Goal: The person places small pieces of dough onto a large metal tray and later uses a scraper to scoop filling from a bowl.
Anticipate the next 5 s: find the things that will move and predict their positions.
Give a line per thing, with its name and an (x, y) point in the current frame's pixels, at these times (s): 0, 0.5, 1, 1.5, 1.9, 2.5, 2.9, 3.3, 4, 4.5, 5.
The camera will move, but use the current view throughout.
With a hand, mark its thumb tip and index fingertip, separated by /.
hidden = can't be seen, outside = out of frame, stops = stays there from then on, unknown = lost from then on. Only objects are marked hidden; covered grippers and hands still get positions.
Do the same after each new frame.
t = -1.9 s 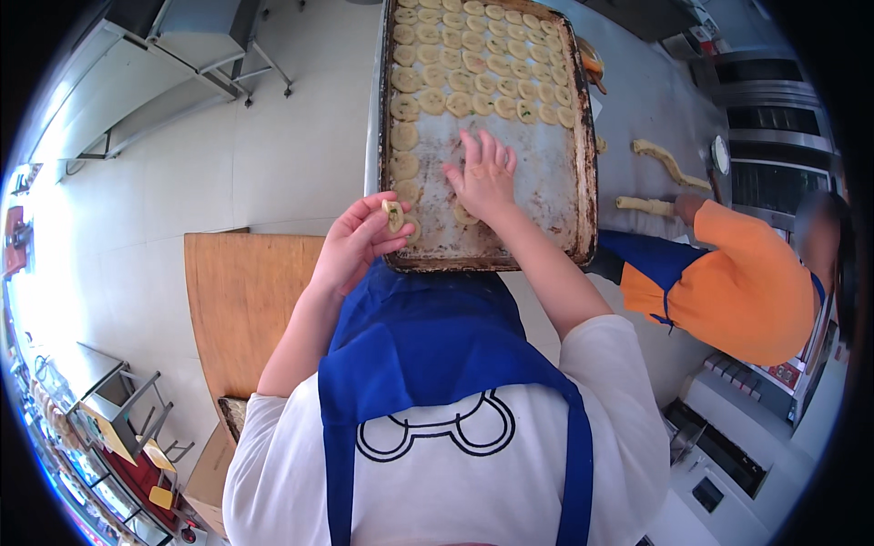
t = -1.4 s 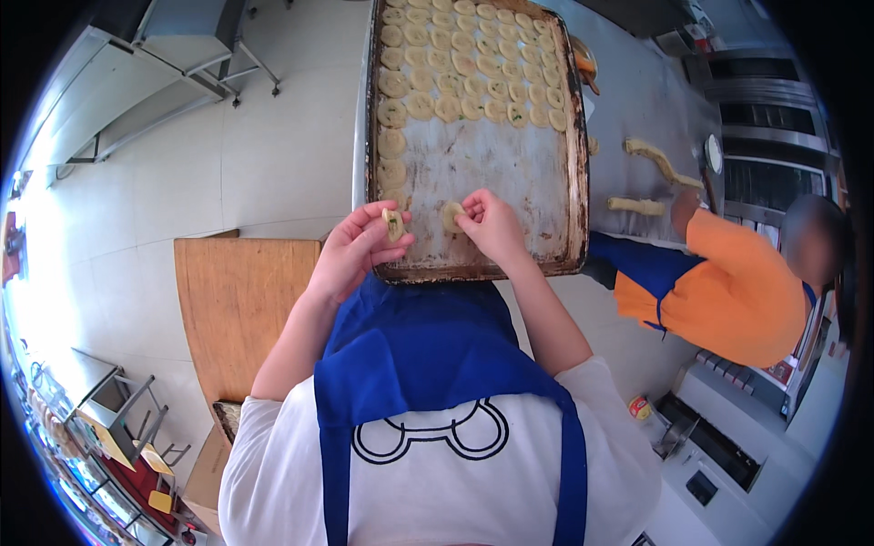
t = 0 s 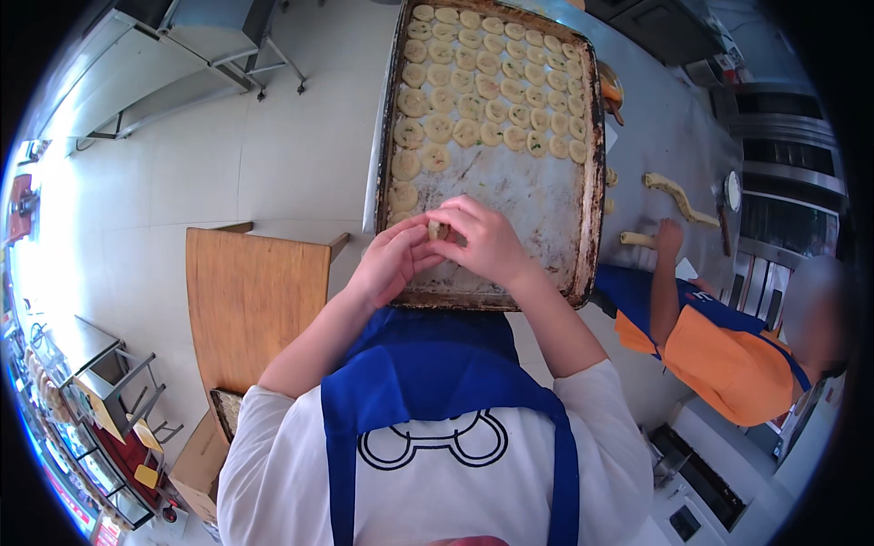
round dough slice with green flecks: (437, 229) (462, 158) stops
white plastic dough scraper: (610, 139) (610, 139) (610, 139) (610, 139) (610, 139) (583, 120) (591, 121) (609, 247) (604, 237) (614, 183) (604, 199)
sliced dough log: hidden hidden hidden hidden (598, 225) (598, 225) (598, 225) (598, 225) (588, 219) (589, 250) (515, 268)
left hand: (417, 226)/(434, 216) (422, 242)/(436, 223) (415, 251)/(428, 229) (385, 259)/(400, 236) (398, 264)/(415, 248) (523, 257)/(521, 242) (572, 267)/(568, 253) (591, 233)/(569, 221) (570, 189)/(580, 201) (582, 215)/(603, 229) (491, 231)/(526, 245)
right hand: (437, 242)/(432, 216) (453, 170)/(455, 151) (440, 129)/(449, 97) (440, 114)/(459, 78) (478, 157)/(506, 129) (583, 131)/(585, 126) (595, 133)/(593, 130) (611, 251)/(605, 249) (608, 257)/(614, 243) (619, 203)/(629, 185) (547, 277)/(541, 242)

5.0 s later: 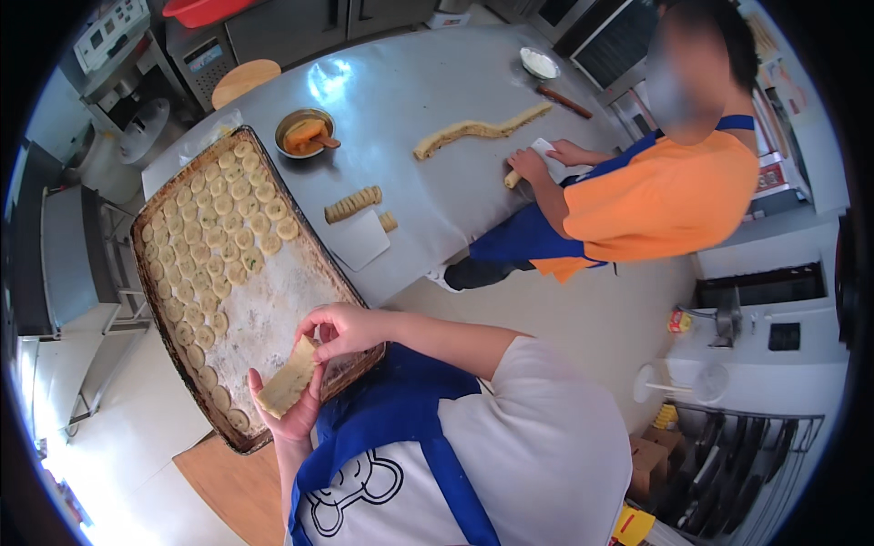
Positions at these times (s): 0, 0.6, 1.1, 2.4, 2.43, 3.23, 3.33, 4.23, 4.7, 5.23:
sliced dough log: (289, 377) (276, 414) (249, 399) (245, 399) (243, 398) (257, 389) (255, 400) stops
round dough slice: hidden (275, 390) (233, 306) stops
round dough slice: hidden hidden hidden hidden hidden (256, 344) (257, 341) (266, 333) (263, 326) (251, 287)
left hand: (247, 369)/(297, 347) (247, 399)/(279, 387) (214, 397)/(238, 367) (207, 400)/(240, 370) (208, 399)/(240, 369) (228, 387)/(251, 365) (227, 396)/(247, 373) (229, 400)/(246, 379) (221, 406)/(248, 378) (221, 400)/(251, 371)
right hand: (320, 362)/(296, 339) (286, 392)/(276, 377) (244, 312)/(236, 295) (227, 305)/(221, 294) (235, 323)/(226, 313) (261, 336)/(245, 327) (263, 344)/(249, 334) (278, 339)/(258, 325) (267, 334)/(257, 324) (246, 290)/(242, 272)

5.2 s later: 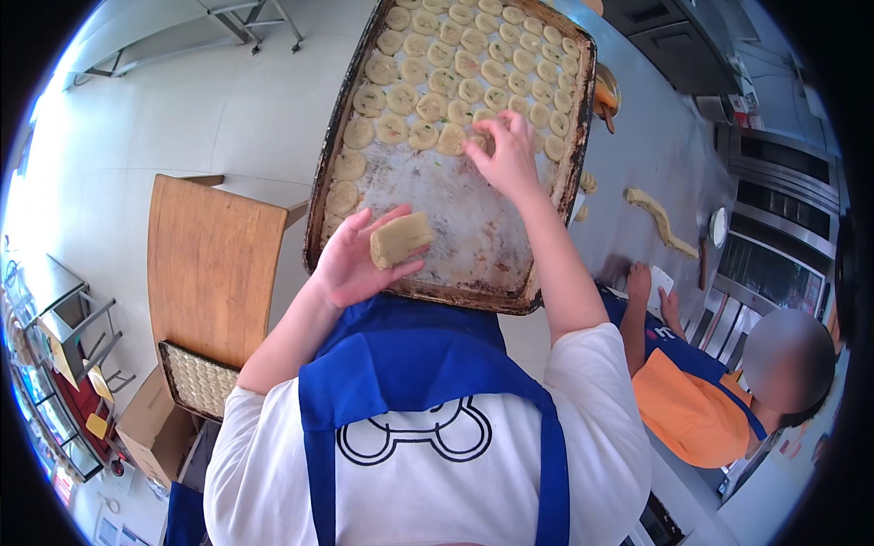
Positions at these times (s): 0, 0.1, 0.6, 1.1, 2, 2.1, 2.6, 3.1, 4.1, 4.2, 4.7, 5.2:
sliced dough log: (400, 239) (405, 234) (407, 235) (412, 222) (418, 229) (418, 231) (422, 229) (418, 236) (430, 231) (428, 230) (430, 238) (437, 240)
left hand: (364, 206)/(416, 209) (367, 203)/(417, 207) (374, 199)/(423, 209) (380, 188)/(434, 198) (402, 198)/(436, 205) (400, 200)/(435, 207) (389, 196)/(432, 205) (392, 204)/(435, 215) (420, 208)/(445, 212) (418, 207)/(444, 211) (416, 211)/(444, 215) (410, 210)/(447, 218)
right hand: (472, 138)/(483, 121) (472, 114)/(487, 95) (465, 103)/(491, 74) (471, 133)/(474, 110) (491, 162)/(500, 148) (491, 162)/(500, 150) (491, 121)/(510, 98) (497, 105)/(521, 83) (510, 182)/(513, 164) (520, 167)/(526, 149) (521, 153)/(529, 133) (512, 116)/(536, 90)

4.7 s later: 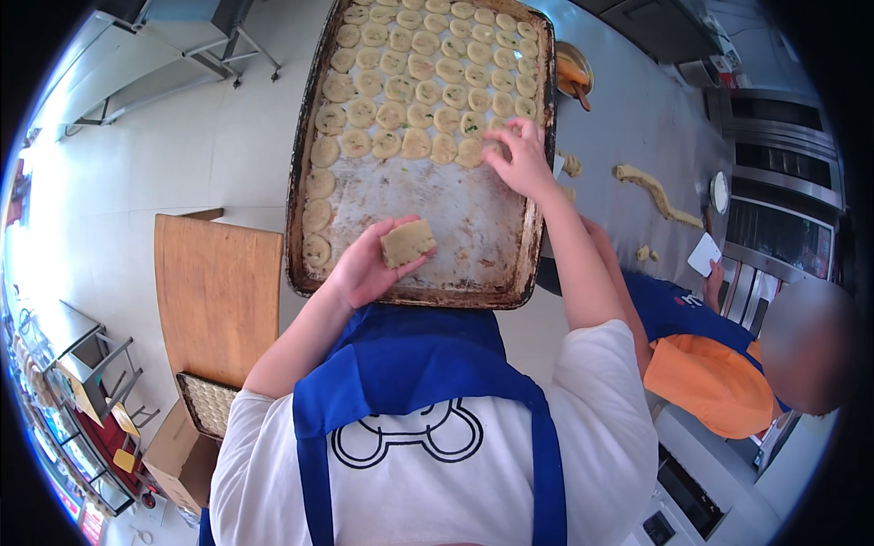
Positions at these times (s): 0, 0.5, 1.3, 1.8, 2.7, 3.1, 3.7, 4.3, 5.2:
sliced dough log: (407, 243) (412, 244) (386, 236) (370, 226) (354, 240) (364, 243) (360, 237) (380, 243) (365, 246)
round dough slice: hidden hidden hidden (441, 210) (437, 212) (436, 213) (434, 213) (519, 160) (506, 160)
left hand: (389, 219)/(419, 219) (381, 218)/(421, 221) (388, 233)/(395, 217) (382, 233)/(382, 209) (338, 226)/(359, 214) (345, 227)/(368, 216) (340, 220)/(370, 210) (360, 223)/(387, 216) (363, 238)/(377, 226)
right hand: (491, 145)/(496, 124) (478, 110)/(498, 80) (407, 242)/(395, 213) (431, 218)/(439, 194) (404, 176)/(416, 125) (415, 181)/(432, 145) (444, 215)/(453, 206) (519, 151)/(520, 148) (390, 264)/(380, 222)

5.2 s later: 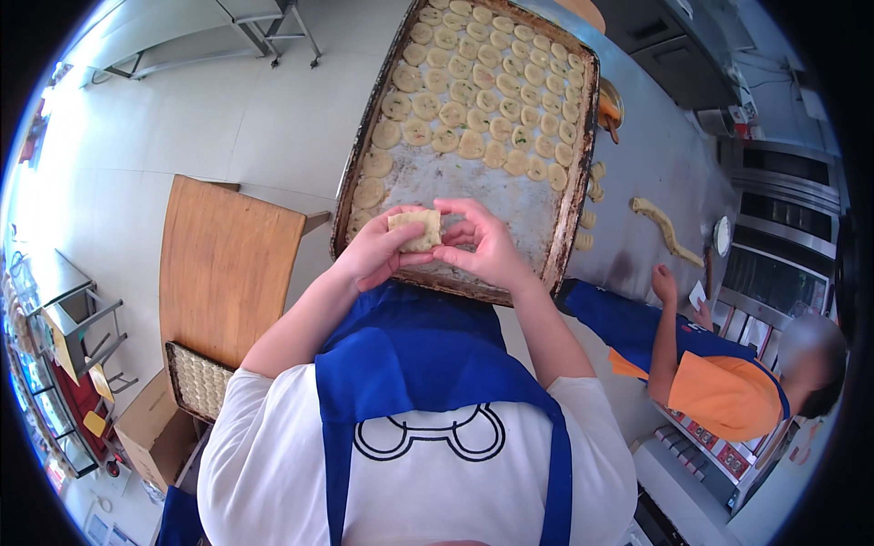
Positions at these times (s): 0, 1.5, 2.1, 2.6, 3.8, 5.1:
sliced dough log: (415, 229) (321, 203) (363, 210) (387, 206) (382, 217) (407, 211)
left hand: (416, 221)/(427, 214) (311, 198)/(332, 181) (344, 197)/(373, 192) (391, 214)/(400, 198) (382, 218)/(396, 198) (403, 221)/(410, 204)
right hand: (439, 250)/(434, 209) (394, 128)/(414, 95) (395, 124)/(410, 95) (400, 224)/(403, 192) (431, 135)/(444, 104) (417, 226)/(418, 198)

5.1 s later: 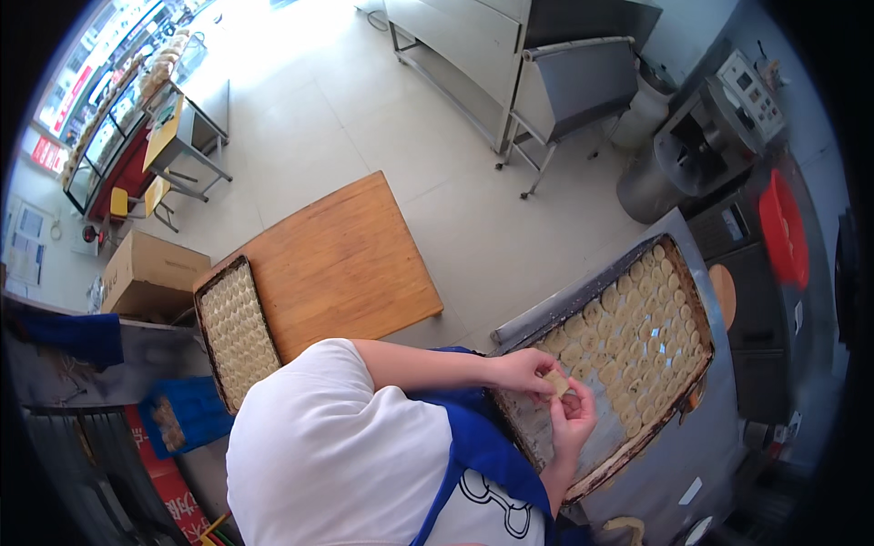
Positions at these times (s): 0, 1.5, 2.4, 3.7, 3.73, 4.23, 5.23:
sliced dough log: (556, 384) (544, 376) (558, 383) (547, 378) (546, 376) (556, 376) (609, 413)
left hand: (554, 389)/(561, 381) (543, 373)/(557, 368) (552, 378)/(559, 375) (548, 373)/(557, 370) (548, 372)/(556, 369) (556, 367)/(565, 371) (568, 396)/(568, 399)
right hand: (551, 397)/(567, 380) (603, 352)/(627, 344) (555, 395)/(568, 379) (616, 366)/(641, 362) (617, 366)/(643, 361) (624, 363)/(650, 361) (596, 413)/(609, 404)

